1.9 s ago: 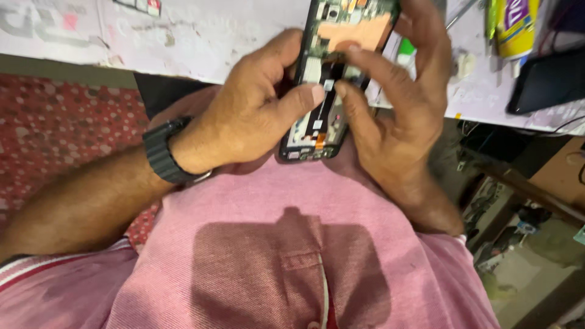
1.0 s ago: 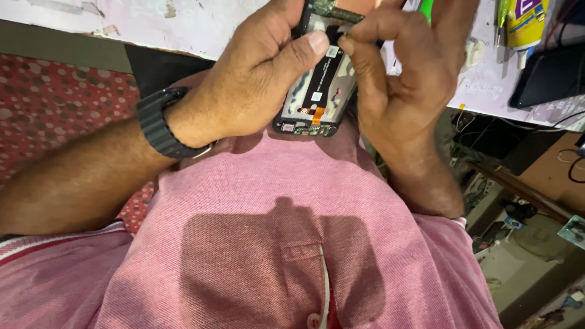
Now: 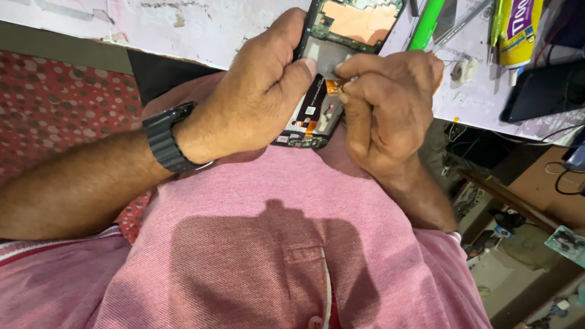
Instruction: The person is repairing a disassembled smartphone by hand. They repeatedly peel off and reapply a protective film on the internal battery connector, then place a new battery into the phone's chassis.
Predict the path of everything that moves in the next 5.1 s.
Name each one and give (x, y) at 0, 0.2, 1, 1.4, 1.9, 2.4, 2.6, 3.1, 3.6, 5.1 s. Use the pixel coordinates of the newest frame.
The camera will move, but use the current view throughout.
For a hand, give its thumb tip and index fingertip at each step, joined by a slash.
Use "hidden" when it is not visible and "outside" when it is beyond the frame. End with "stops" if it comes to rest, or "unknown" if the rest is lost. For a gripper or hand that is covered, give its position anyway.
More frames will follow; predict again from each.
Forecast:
opened smartphone chassis: (335, 62) (333, 68) (323, 64) (321, 67) (316, 66) (317, 64) (322, 64) (324, 66) stops
black flex cable with orange connectors: (316, 99) (316, 102) (336, 136) (324, 117) (323, 124) (324, 129) (326, 122) (327, 113) (320, 108) (322, 105)
left hand: (308, 62)/(306, 56) (306, 70)/(312, 53) (306, 55)/(310, 43) (304, 60)/(308, 48) (304, 73)/(314, 51) (308, 68)/(312, 46) (304, 75)/(308, 54) (311, 77)/(310, 48) (309, 84)/(309, 47) (305, 86)/(308, 29)
right hand: (342, 84)/(355, 85) (331, 94)/(356, 67) (338, 139)/(332, 121) (308, 114)/(323, 89) (302, 127)/(318, 109) (303, 137)/(320, 119) (301, 128)/(322, 108) (303, 112)/(323, 99) (302, 112)/(323, 94) (310, 108)/(330, 98)

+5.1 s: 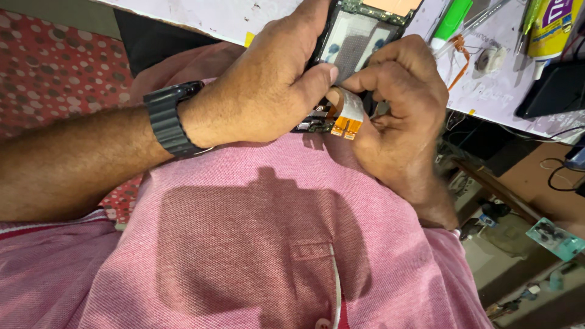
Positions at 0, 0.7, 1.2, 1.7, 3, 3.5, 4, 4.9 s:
opened smartphone chassis: (355, 50) (354, 50) (363, 43) (373, 39) (361, 44) stops
black flex cable with orange connectors: (344, 93) (341, 91) (351, 75) (353, 75) (352, 96) (349, 77) (341, 97) (344, 89)
left hand: (327, 71)/(339, 4) (332, 90)/(347, 1) (334, 83)/outside (335, 92)/(368, 13) (320, 73)/(346, 2) (316, 74)/(347, 13) (314, 74)/(341, 17) (314, 76)/(341, 13)
right hand: (330, 96)/(353, 86) (330, 90)/(356, 82) (343, 90)/(443, 34) (361, 91)/outside (357, 100)/(364, 84) (340, 102)/(366, 65) (350, 94)/(352, 96) (345, 88)/(358, 79)

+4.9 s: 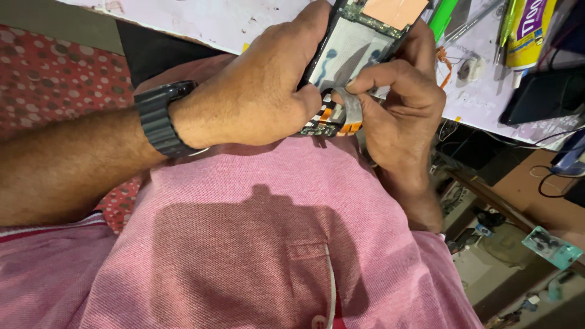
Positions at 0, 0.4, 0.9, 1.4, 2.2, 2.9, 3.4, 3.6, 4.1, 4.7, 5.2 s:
opened smartphone chassis: (353, 53) (365, 50) (376, 43) (376, 56) (352, 65) (355, 69) (355, 70) (355, 68) (352, 69) (348, 59) (341, 52)
black flex cable with orange connectors: (340, 93) (350, 84) (352, 75) (359, 72) (334, 95) (337, 95) (334, 98) (334, 97) (332, 98) (333, 86) (332, 75)
left hand: (311, 81)/(336, 21) (324, 92)/(336, 28) (338, 84)/(347, 26) (346, 90)/(365, 41) (350, 65)/(348, 23) (346, 67)/(349, 20) (338, 72)/(346, 23) (340, 69)/(350, 18) (336, 74)/(340, 22) (325, 86)/(328, 44) (319, 61)/(345, 12)
right hand: (341, 93)/(353, 84) (346, 82)/(363, 77) (349, 83)/(393, 76) (362, 79)/(411, 76) (354, 78)/(446, 10) (366, 68)/(418, 11) (378, 69)/(410, 14) (377, 69)/(410, 8) (370, 70)/(403, 14) (353, 78)/(423, 21) (365, 96)/(388, 90)

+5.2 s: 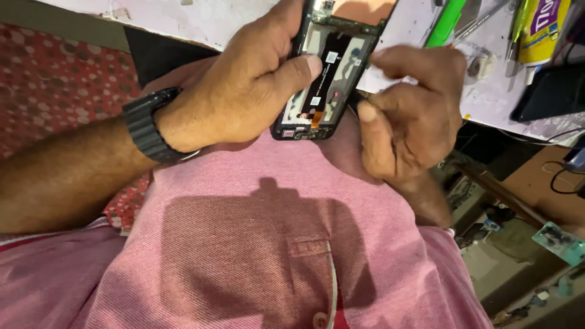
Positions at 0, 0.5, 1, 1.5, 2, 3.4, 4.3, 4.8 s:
opened smartphone chassis: (333, 55) (344, 57) (333, 61) (334, 59) (330, 56) (341, 56) (350, 52) (350, 54)
black flex cable with orange connectors: (324, 79) (327, 88) (327, 93) (334, 104) (329, 128) (335, 94) (330, 95) (334, 93)
left hand: (312, 64)/(334, 15) (321, 75)/(312, 46) (325, 64)/(316, 33) (322, 72)/(323, 30) (319, 72)/(320, 30) (316, 109)/outside (315, 98)/(316, 34) (317, 105)/(312, 46)
right hand: (361, 97)/(384, 91) (346, 72)/(363, 60) (333, 94)/(343, 79) (319, 117)/(336, 99) (334, 129)/(340, 121) (330, 100)/(371, 68) (344, 100)/(349, 79) (351, 102)/(367, 77)

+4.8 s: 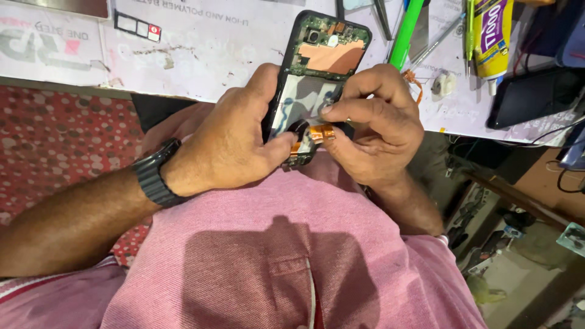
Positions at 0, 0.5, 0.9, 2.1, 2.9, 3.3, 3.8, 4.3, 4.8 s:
opened smartphone chassis: (314, 90) (311, 91) (309, 88) (307, 94) (302, 103) (295, 115) (294, 123) stops
black flex cable with orange connectors: (306, 123) (307, 122) (306, 119) (305, 120) (300, 127) (298, 137) (295, 143) stops
left hand: (294, 134)/(282, 86) (298, 109)/(317, 67) (295, 106)/(303, 71) (292, 93)/(287, 68) (288, 96)/(283, 69) (285, 103)/(301, 71) (292, 110)/(280, 94) (296, 116)/(278, 93) (285, 117)/(282, 81)
right hand: (322, 129)/(330, 107) (318, 123)/(329, 104) (322, 107)/(332, 92) (317, 102)/(321, 93) (312, 114)/(313, 101) (305, 122)/(311, 109) (299, 124)/(305, 116) (298, 124)/(303, 116) (297, 120)/(306, 109)

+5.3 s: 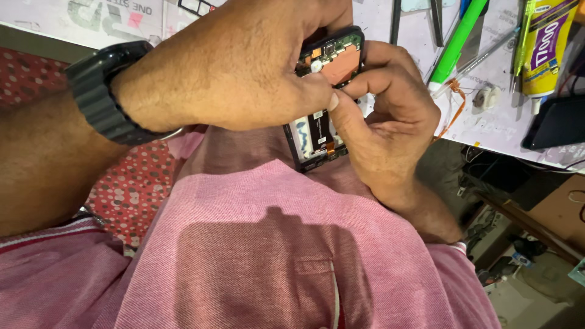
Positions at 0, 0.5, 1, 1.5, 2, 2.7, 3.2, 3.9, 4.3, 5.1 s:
opened smartphone chassis: (324, 102) (320, 101) (312, 96) (329, 97) (330, 104) (327, 105) (326, 105) (321, 105) stops
black flex cable with orange connectors: (319, 126) (316, 126) (315, 124) (322, 123) (317, 130) (313, 129) (312, 130) (309, 129) stops
left hand: (337, 80)/(311, 60) (327, 100)/(309, 54) (308, 86)/(315, 56) (332, 66)/(337, 30) (345, 76)/(346, 52) (343, 87)/(333, 61) (342, 86)/(333, 54) (337, 64)/(335, 58) (342, 66)/(335, 58) (330, 76)/(332, 56)
right hand: (328, 97)/(343, 92) (329, 104)/(341, 89) (328, 103)/(349, 88) (353, 83)/(379, 30) (354, 90)/(366, 67) (350, 87)/(364, 62) (345, 82)/(362, 65) (346, 89)/(358, 64) (345, 83)/(355, 68) (338, 86)/(352, 66)

